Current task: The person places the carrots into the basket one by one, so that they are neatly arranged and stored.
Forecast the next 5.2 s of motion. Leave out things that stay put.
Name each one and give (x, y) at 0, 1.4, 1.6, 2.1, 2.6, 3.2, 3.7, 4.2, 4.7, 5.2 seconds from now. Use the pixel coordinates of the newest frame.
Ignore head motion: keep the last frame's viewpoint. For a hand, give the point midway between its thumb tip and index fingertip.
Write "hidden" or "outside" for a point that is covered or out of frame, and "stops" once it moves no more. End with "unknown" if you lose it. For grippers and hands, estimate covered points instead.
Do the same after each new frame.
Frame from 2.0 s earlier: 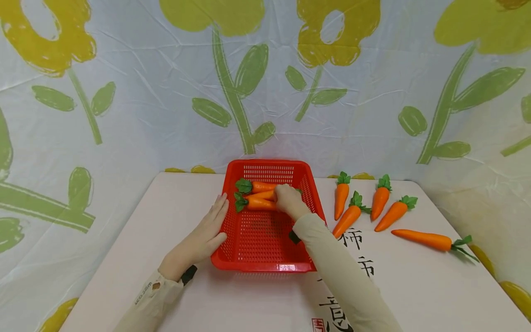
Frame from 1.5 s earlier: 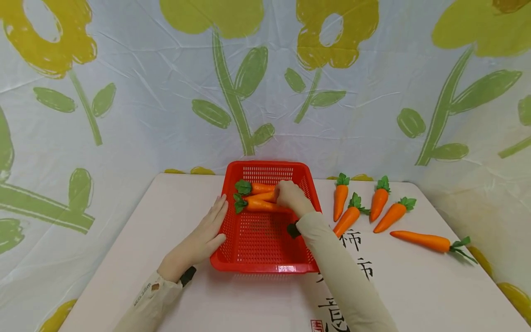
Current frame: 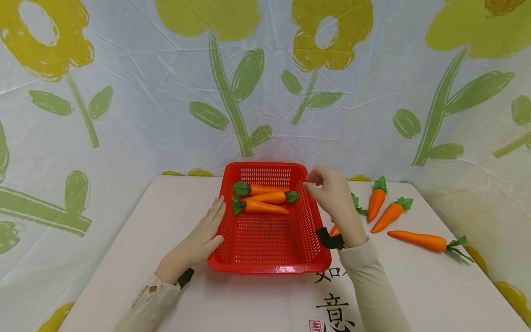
long toy carrot with thin stems: (426, 241) (426, 241) (426, 241) (426, 241) (426, 241) (419, 239) (419, 237) (416, 224) (403, 208) (383, 190)
right hand: (309, 183) (383, 207) (390, 212) (412, 222) (437, 233) (435, 238) (435, 239) (431, 228) (417, 212) (399, 194)

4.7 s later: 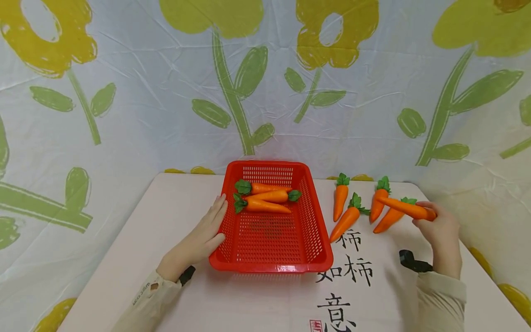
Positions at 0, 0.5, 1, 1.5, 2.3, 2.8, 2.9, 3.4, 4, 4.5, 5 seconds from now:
long toy carrot with thin stems: (411, 209) (393, 191) (367, 172) (325, 166) (279, 180) (270, 191) (268, 193) (266, 205) (267, 214) stops
right hand: (420, 213) (403, 194) (378, 174) (339, 167) (295, 179) (285, 190) (284, 192) (280, 203) (279, 213) (280, 214) (282, 206)

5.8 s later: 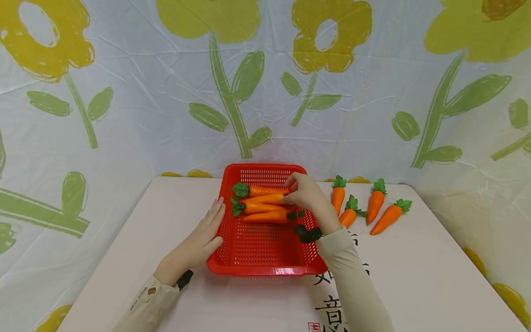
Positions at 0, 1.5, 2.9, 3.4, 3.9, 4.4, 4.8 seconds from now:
plump toy carrot with green leaves: (347, 219) (347, 219) (344, 220) (348, 219) (356, 216) (363, 208) (361, 199)
right hand: (285, 194) (344, 213) (347, 224) (350, 235) (363, 235) (373, 229) (373, 218)

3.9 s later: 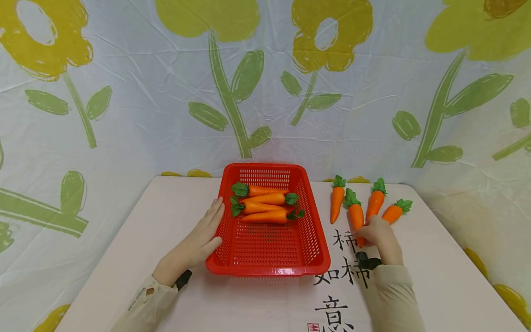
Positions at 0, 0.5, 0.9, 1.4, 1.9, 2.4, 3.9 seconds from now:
plump toy carrot with green leaves: (356, 217) (362, 209) (361, 199) (351, 184) (327, 169) (292, 172) (258, 219)
right hand: (363, 235) (373, 229) (373, 219) (362, 202) (341, 186) (312, 185) (275, 220)

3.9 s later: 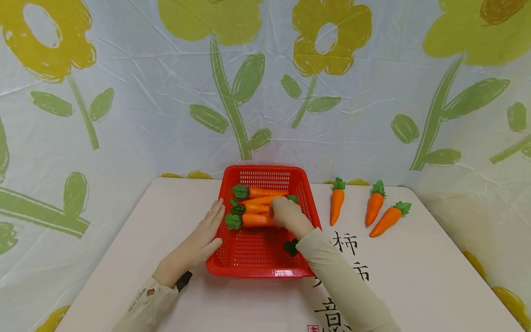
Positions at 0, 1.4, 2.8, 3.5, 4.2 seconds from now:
right hand: (275, 222) (271, 220) (277, 214) (314, 197) (370, 202)

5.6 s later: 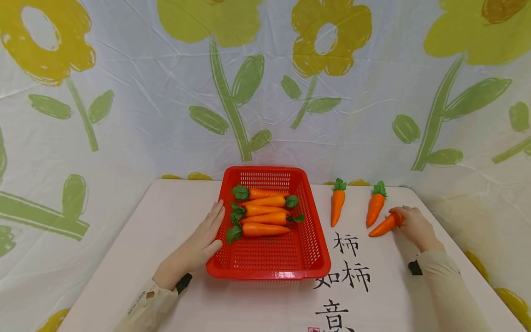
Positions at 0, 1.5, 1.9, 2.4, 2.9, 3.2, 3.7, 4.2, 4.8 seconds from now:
plump toy carrot with green leaves: (388, 224) (374, 201) (359, 197) (325, 200) (289, 208) (272, 219) (263, 233) (260, 242) (264, 243)
right hand: (398, 220) (388, 203) (372, 198) (339, 199) (304, 207) (288, 215) (277, 229) (279, 240) (276, 243)

